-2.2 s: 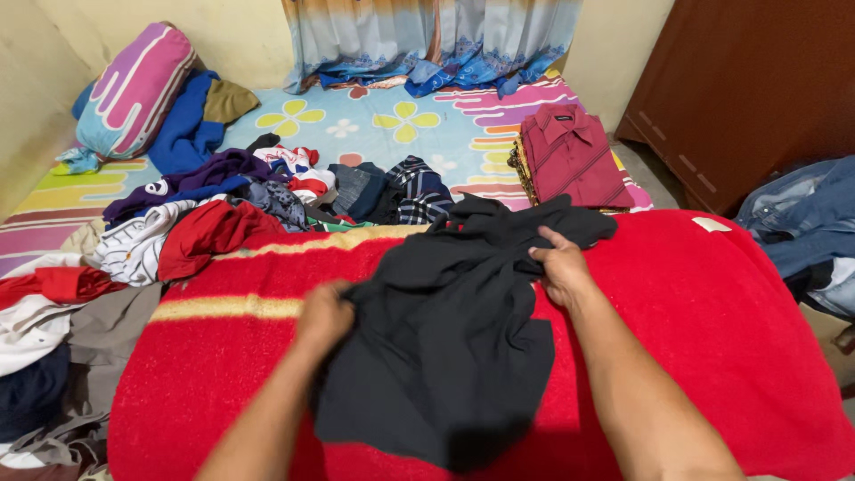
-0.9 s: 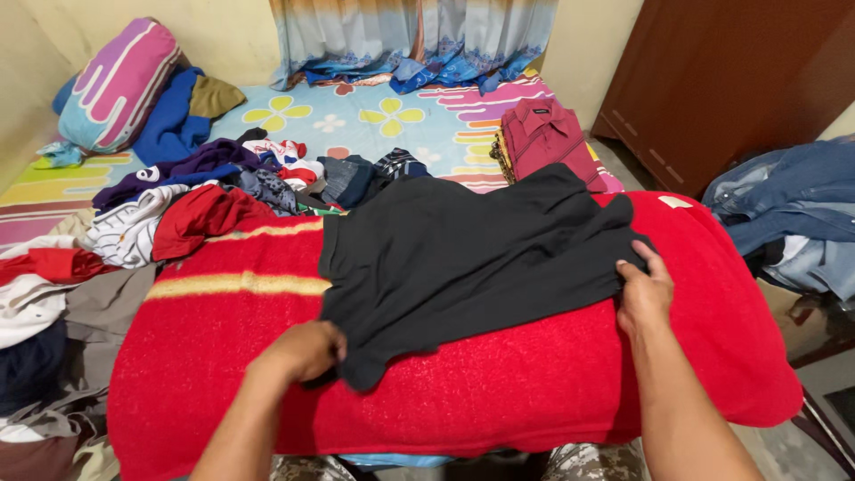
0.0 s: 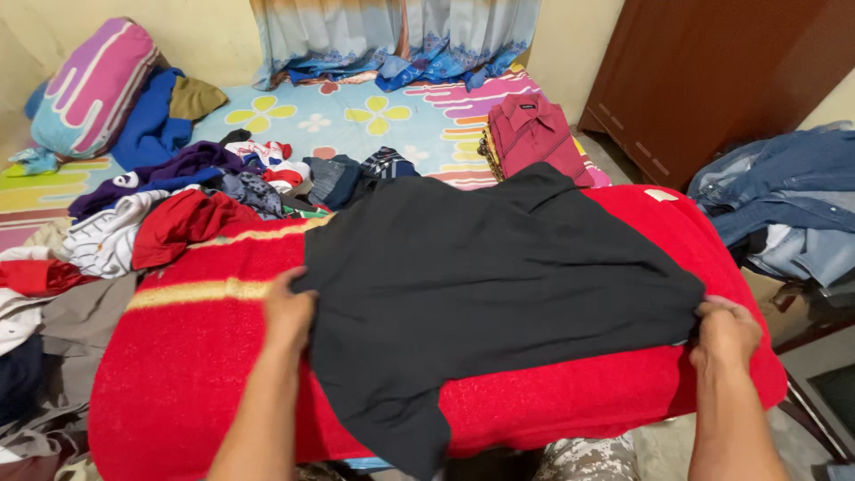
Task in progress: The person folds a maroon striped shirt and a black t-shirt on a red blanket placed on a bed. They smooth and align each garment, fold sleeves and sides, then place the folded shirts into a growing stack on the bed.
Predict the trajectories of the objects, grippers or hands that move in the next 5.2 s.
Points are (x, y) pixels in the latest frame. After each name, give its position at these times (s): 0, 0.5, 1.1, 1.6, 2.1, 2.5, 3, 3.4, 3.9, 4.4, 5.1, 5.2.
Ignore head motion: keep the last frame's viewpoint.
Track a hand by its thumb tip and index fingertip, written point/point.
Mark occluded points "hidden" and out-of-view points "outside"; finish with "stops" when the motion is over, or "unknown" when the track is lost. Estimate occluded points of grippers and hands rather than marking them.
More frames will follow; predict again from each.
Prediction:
black t-shirt: (488, 287) (453, 284) (438, 275) (426, 277) (438, 268) (436, 270) (405, 257) (425, 277) (419, 279) (420, 267) stops
left hand: (316, 295)/(303, 272) (259, 308)/(233, 281) (306, 223)/(288, 223) (310, 240)/(293, 235) (274, 221)/(261, 220) (355, 229)/(344, 212) (460, 225)/(455, 207) (419, 221)/(413, 216) (386, 226)/(371, 229) (498, 250)/(521, 222) (481, 238)/(487, 234) (484, 231)/(488, 224)
right hand: (703, 305)/(709, 292) (641, 251)/(636, 252) (550, 183)/(535, 193) (484, 213)/(484, 186) (581, 160)/(600, 143) (559, 194)/(564, 201) (494, 258)/(479, 249) (538, 197)/(546, 208) (586, 190)/(583, 198) (578, 254)/(575, 255) (609, 216)/(613, 203) (618, 207)/(623, 195)

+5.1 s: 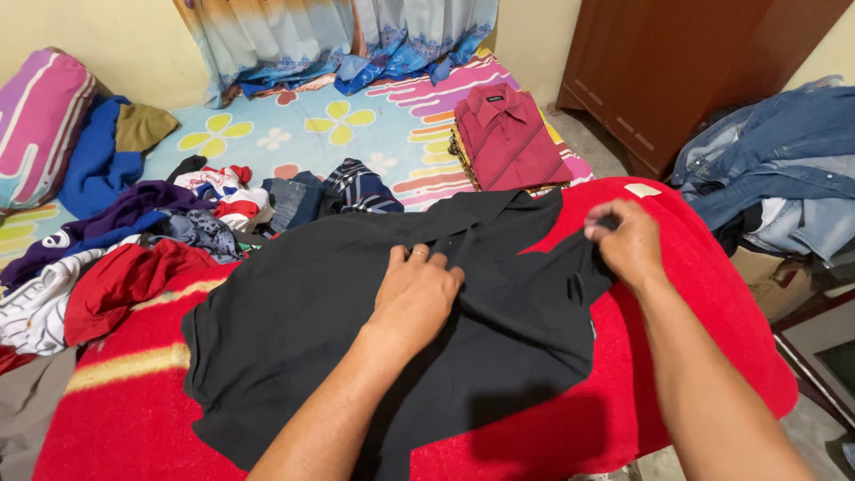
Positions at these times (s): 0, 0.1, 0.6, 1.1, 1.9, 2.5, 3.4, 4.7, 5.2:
black t-shirt: (381, 321) (380, 321) (386, 320) (389, 316) (401, 315) (403, 316) (408, 313) (426, 316) (405, 308)
left hand: (441, 289)/(449, 281) (444, 282)/(448, 271) (532, 360)/(543, 308) (534, 328)/(546, 324) (569, 346)/(553, 329) (524, 245)/(524, 241) (519, 234)/(524, 227) (514, 294)/(506, 269) (562, 384)/(567, 355)
right hand: (591, 234)/(594, 219) (600, 221)/(604, 208) (555, 252)/(555, 224) (557, 216)/(576, 169) (611, 240)/(640, 219) (604, 238)/(619, 240) (603, 227)/(610, 198) (678, 290)/(689, 291) (533, 201)/(530, 183)

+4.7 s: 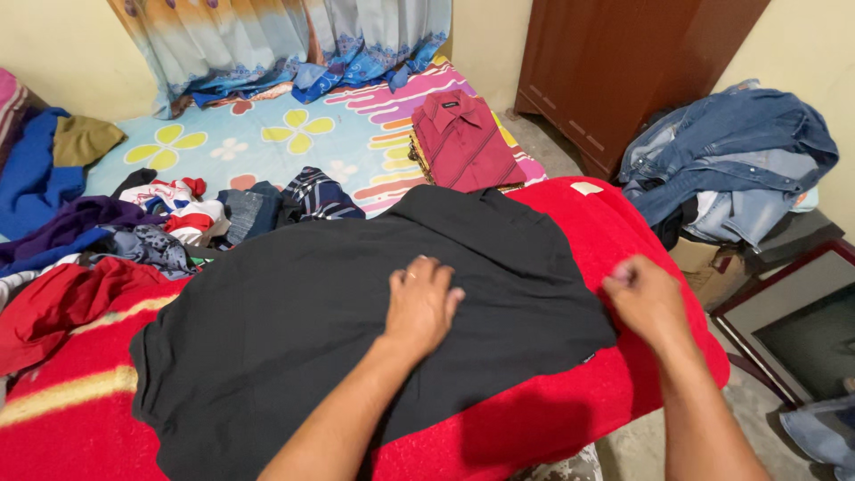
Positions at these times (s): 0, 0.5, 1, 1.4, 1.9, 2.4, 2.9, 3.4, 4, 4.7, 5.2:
black t-shirt: (374, 321) (355, 314) (354, 312) (355, 320) (364, 313) (362, 315) (368, 326) (362, 332) (366, 333) (376, 337) (375, 340)
left hand: (457, 294)/(449, 269) (503, 378)/(507, 349) (498, 384)/(508, 358) (495, 384)/(507, 361) (430, 315)/(428, 290) (458, 340)/(449, 304) (222, 421)/(188, 406) outside outside (141, 379)/(160, 389) (133, 391)/(137, 408)
right hand: (610, 282)/(621, 282) (479, 203)/(476, 186) (482, 178)/(494, 162) (483, 213)/(493, 206) (524, 229)/(547, 197) (466, 289)/(450, 272) (549, 285)/(568, 277) (596, 321)/(597, 312) (403, 475)/(363, 444) outside outside

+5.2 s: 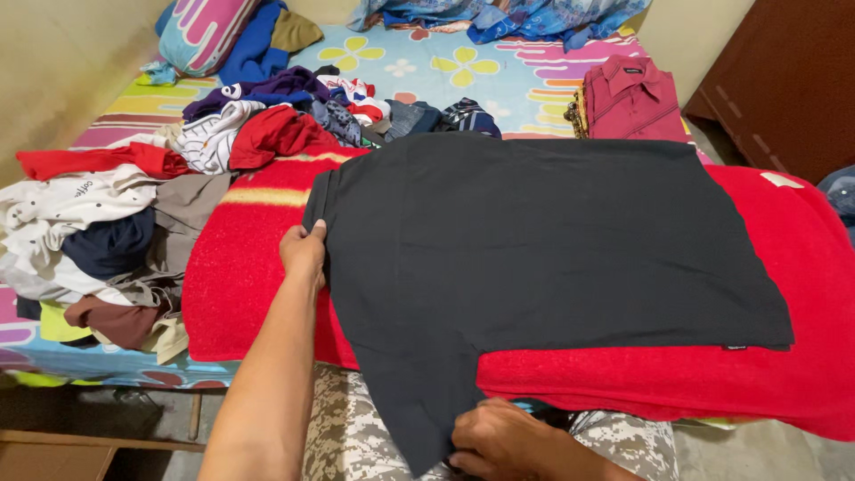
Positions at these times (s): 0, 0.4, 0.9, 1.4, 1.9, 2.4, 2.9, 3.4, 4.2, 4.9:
black t-shirt: (528, 243) (524, 241) (522, 242) (523, 240) (518, 237) (519, 244) (520, 242) (520, 242) (518, 240) (509, 241)
left hand: (321, 220)/(319, 234) (372, 327)/(375, 322) (380, 375)/(388, 357) (381, 391)/(390, 380) (412, 268)/(416, 254) (439, 263)/(416, 234) (542, 275)/(537, 240) (577, 262)/(576, 229) (552, 298)/(555, 260) (384, 348)/(348, 320)
right hand: (462, 463)/(479, 454) (456, 395)/(468, 379) (449, 407)/(451, 406) (453, 394)/(455, 395) (437, 326)/(437, 293) (580, 273)/(625, 239) (647, 278)/(681, 244) (594, 268)/(601, 226) (569, 263)/(577, 228) (745, 304)/(794, 302)

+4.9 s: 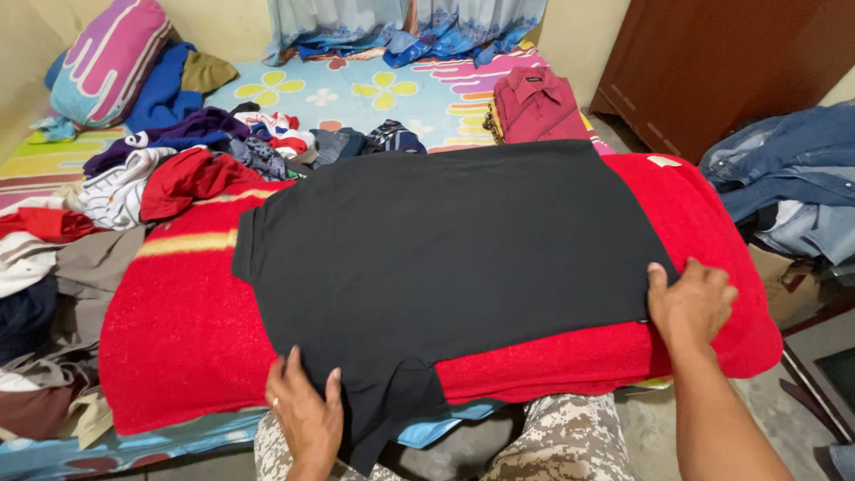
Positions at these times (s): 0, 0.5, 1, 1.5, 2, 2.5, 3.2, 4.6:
black t-shirt: (441, 247) (440, 248) (436, 217) (442, 209) (438, 209) (438, 208) (437, 208) (436, 238)
left hand: (335, 374)/(294, 353) (347, 424)/(349, 401) (278, 227)/(305, 211) (292, 181)/(318, 174) (287, 190)/(307, 196) (294, 287)/(300, 295) (293, 275)/(294, 287) (277, 325)/(272, 341)
right hand: (652, 270)/(690, 262) (673, 287)/(674, 284) (688, 195)/(678, 189) (645, 165)/(636, 160) (638, 185)/(637, 173) (632, 207)/(648, 195) (605, 187)/(599, 168) (632, 253)/(626, 224)

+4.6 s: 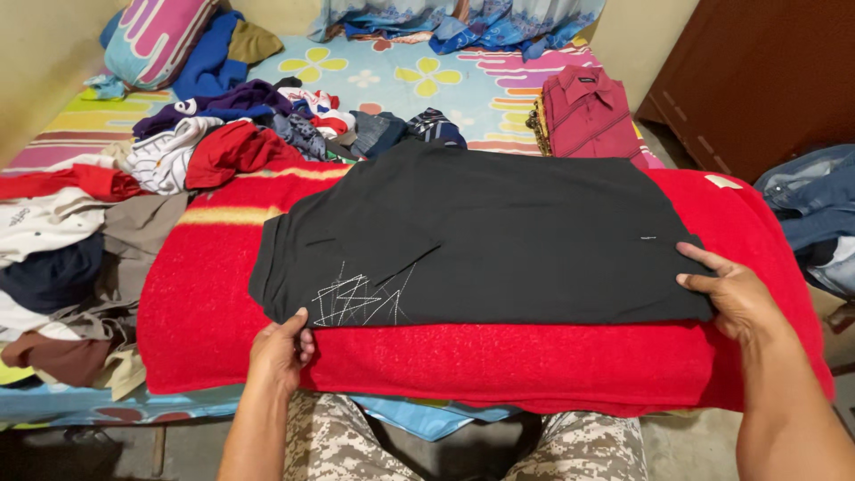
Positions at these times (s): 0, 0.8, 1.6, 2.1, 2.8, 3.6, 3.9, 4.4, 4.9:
left hand: (305, 310)/(298, 325) (440, 340)/(436, 335) (387, 329)/(376, 308) (509, 312)/(510, 271) (423, 323)/(421, 298) (342, 306)/(320, 276) (369, 288)/(360, 260) (326, 249)/(312, 246) (318, 278)/(302, 261)
right hand: (680, 279)/(676, 247) (491, 345)/(484, 316) (662, 326)/(709, 300) (559, 308)/(577, 264) (580, 284)/(592, 255) (421, 259)/(427, 219) (434, 224)/(443, 200) (418, 263)/(418, 243) (441, 291)/(434, 291)

